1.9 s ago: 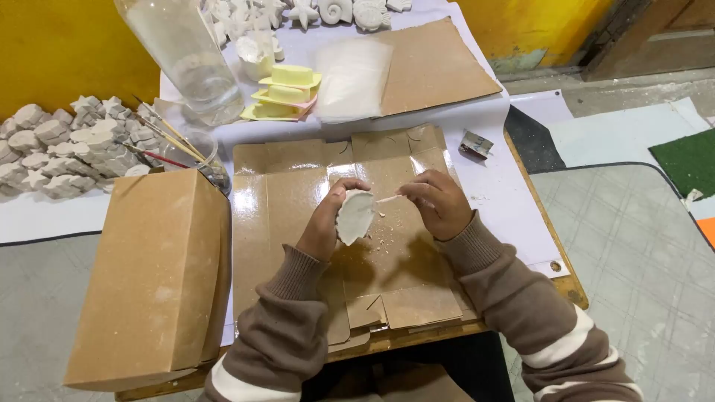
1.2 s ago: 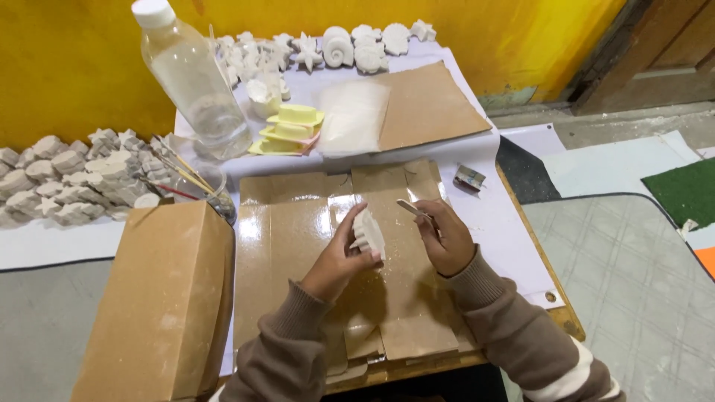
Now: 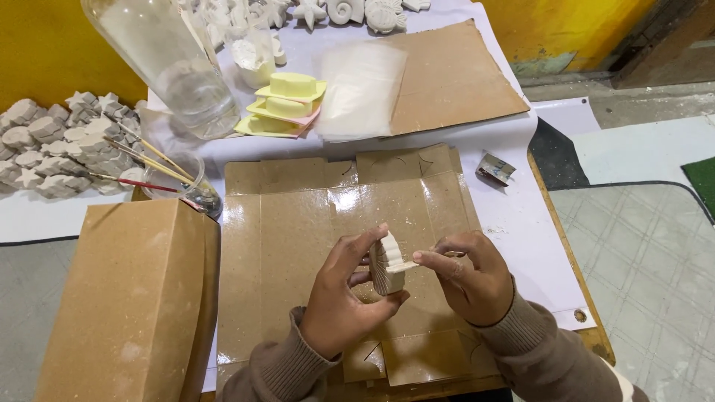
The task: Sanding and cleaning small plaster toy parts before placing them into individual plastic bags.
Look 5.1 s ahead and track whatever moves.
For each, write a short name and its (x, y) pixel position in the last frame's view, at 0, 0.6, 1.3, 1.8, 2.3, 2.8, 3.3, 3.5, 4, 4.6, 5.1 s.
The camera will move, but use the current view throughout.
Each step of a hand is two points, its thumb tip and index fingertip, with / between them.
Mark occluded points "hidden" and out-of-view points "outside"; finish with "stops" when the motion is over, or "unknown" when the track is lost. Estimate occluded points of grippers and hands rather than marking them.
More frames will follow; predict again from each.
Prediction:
white plaster seashell: (387, 264) (395, 272) (397, 274) (396, 272) (396, 272) (389, 265) (384, 263) (386, 263) (390, 261) (382, 250) (381, 246)
flat wooden stick: (411, 265) (409, 253) (415, 248) (414, 251) (417, 241) (407, 256) (403, 264) (403, 261) (403, 254) stops
left hand: (406, 299)/(386, 228) (409, 304)/(398, 237) (411, 304)/(397, 234) (408, 301)/(397, 236) (407, 301)/(396, 235) (410, 303)/(387, 230) (404, 297)/(385, 227) (407, 297)/(385, 228) (402, 299)/(387, 222) (400, 290)/(371, 214) (397, 286)/(367, 214)
right hand: (437, 254)/(420, 251) (434, 246)/(422, 241) (437, 242)/(426, 236) (439, 246)/(426, 240) (435, 247)/(426, 230) (430, 254)/(419, 246) (429, 259)/(415, 255) (427, 258)/(416, 251) (425, 254)/(413, 245) (422, 248)/(403, 246) (421, 246)/(401, 244)

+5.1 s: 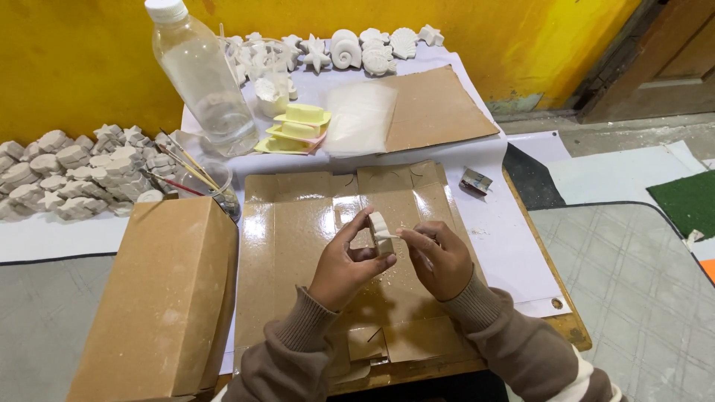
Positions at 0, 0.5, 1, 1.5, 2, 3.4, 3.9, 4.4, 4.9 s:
white plaster seashell: (381, 233) (381, 237) (385, 238) (375, 230) (373, 228) (366, 226) (371, 228) (365, 224) (392, 242)
flat wooden stick: (395, 237) (394, 237) (394, 236) (393, 237) (391, 238) (388, 240) (392, 238) (395, 237) (429, 269)
left hand: (395, 264)/(369, 209) (399, 264)/(378, 209) (395, 264)/(376, 208) (387, 255)/(366, 203) (382, 248)/(360, 201) (383, 254)/(357, 200) (387, 255)/(362, 203) (383, 251)/(357, 200) (401, 265)/(389, 222)
right hand: (414, 232)/(398, 229) (413, 233)/(399, 231) (416, 231)/(401, 229) (414, 232)/(399, 230) (411, 233)/(397, 231) (411, 234)/(394, 232) (413, 233)/(398, 228) (414, 236)/(402, 230) (420, 272)/(402, 244)

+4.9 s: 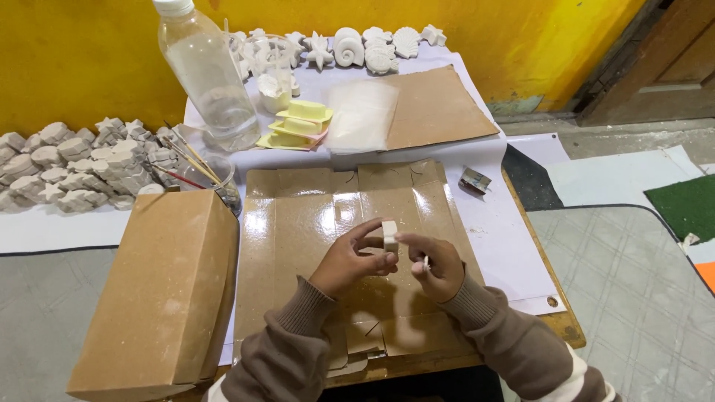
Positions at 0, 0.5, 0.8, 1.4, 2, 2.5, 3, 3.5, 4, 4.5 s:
white plaster seashell: (390, 237) (387, 237) (385, 234) (370, 241) (387, 238) (386, 239) (382, 236) stops
flat wooden stick: (426, 264) (426, 242) (414, 251) (400, 218) (394, 219) (392, 222) (386, 233) (388, 234) (396, 226) (388, 232)
left hand: (398, 259)/(388, 217) (398, 262)/(384, 213) (398, 259)/(384, 215) (348, 223)/(377, 227) (400, 255)/(386, 218) (403, 259)/(387, 215) (398, 255)/(383, 210) stops
right hand: (417, 267)/(400, 239) (419, 248)/(404, 211) (414, 262)/(401, 210) (412, 231)/(406, 216) (415, 226)/(404, 214) (417, 227)/(403, 220) (408, 234)/(397, 231) (411, 236)/(399, 231) (418, 229)/(407, 223) (410, 234)/(399, 230)

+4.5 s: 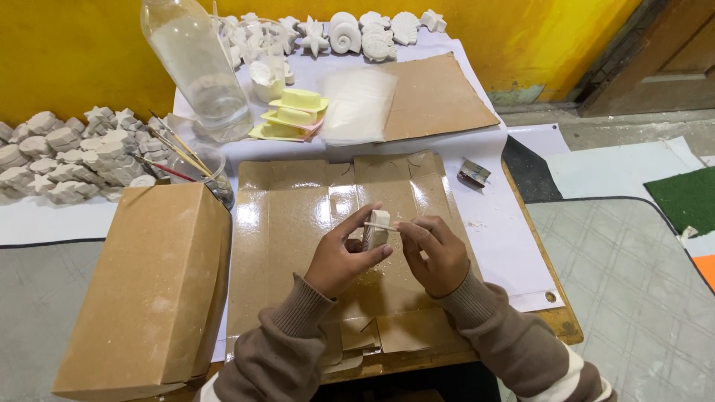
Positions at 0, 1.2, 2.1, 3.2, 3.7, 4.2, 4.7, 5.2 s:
flat wooden stick: (384, 227) (386, 223) (377, 246) (388, 233) (386, 243) (409, 224) (413, 263) (415, 256)
left hand: (392, 252)/(377, 203) (392, 265)/(376, 197) (389, 261)/(371, 197) (395, 274)/(383, 204) (390, 274)/(380, 205) (389, 265)/(376, 200) (389, 256)/(386, 208) (395, 255)/(385, 205)
right hand: (407, 228)/(395, 224) (410, 226)/(398, 223) (398, 237)/(387, 236) (405, 231)/(395, 228) (400, 238)/(391, 236) (413, 231)/(403, 219) (377, 265)/(387, 221) (387, 270)/(401, 211)

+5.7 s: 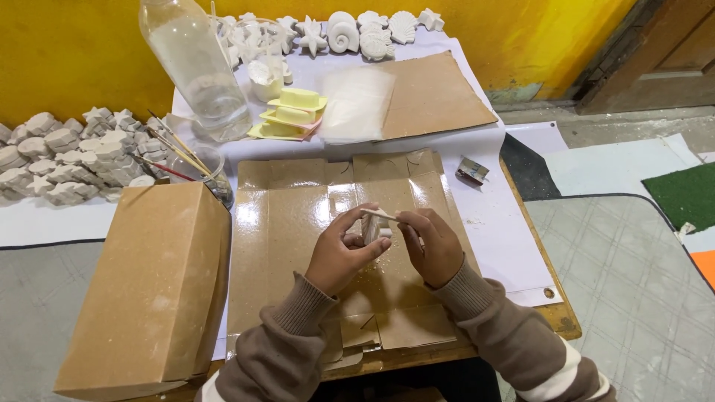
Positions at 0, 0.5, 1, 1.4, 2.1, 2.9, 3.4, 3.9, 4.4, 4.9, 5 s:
white plaster seashell: (377, 229) (374, 226) (375, 226) (373, 226) (376, 228) (374, 226) (376, 226) (346, 212) (360, 229) (363, 234) (366, 236)
left hand: (392, 245)/(378, 206) (389, 245)/(376, 202) (388, 247)/(374, 203) (387, 246)/(373, 202) (390, 250)/(378, 205) (389, 250)/(371, 201) (387, 250)/(371, 207) (317, 195)/(364, 190) (342, 206)/(379, 218) (346, 210)/(380, 228) (347, 208)/(381, 224)
right hand: (401, 225)/(395, 215) (400, 227)/(394, 222) (401, 229)/(395, 224) (399, 229)/(394, 223) (403, 224)/(396, 221) (402, 228)/(398, 222) (402, 227)/(397, 222) (396, 219)/(398, 208) (395, 246)/(379, 196) (384, 252)/(366, 207) (390, 251)/(381, 195)

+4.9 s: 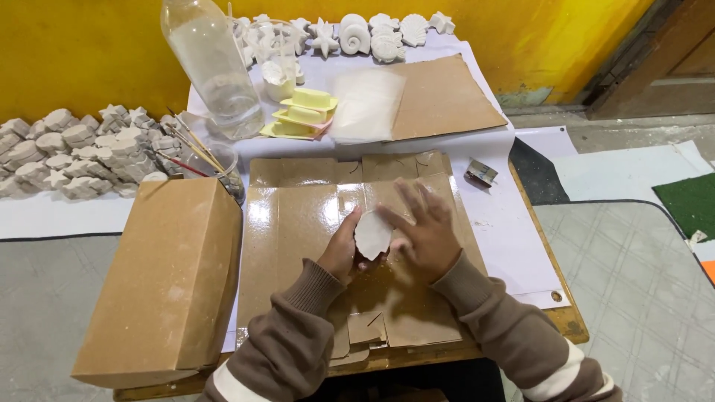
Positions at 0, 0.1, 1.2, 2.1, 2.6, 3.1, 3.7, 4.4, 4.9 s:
white plaster seashell: (372, 233) (375, 235) (368, 229) (365, 226) (374, 227) (389, 237) (389, 237) (385, 231) (388, 226)
left hand: (355, 209)/(389, 228) (357, 207)/(390, 224) (348, 205)/(380, 215) (340, 200)/(388, 209) (358, 208)/(379, 202) (403, 269)/(391, 215) (402, 270)/(393, 212) (388, 255)/(387, 203) (389, 228)/(385, 214)
right hand: (393, 251)/(376, 206) (398, 250)/(391, 195) (387, 265)/(371, 215) (408, 252)/(394, 210) (410, 265)/(376, 230) (419, 251)/(391, 209) (395, 256)/(394, 235) (393, 238)/(410, 190) (404, 235)/(407, 198)

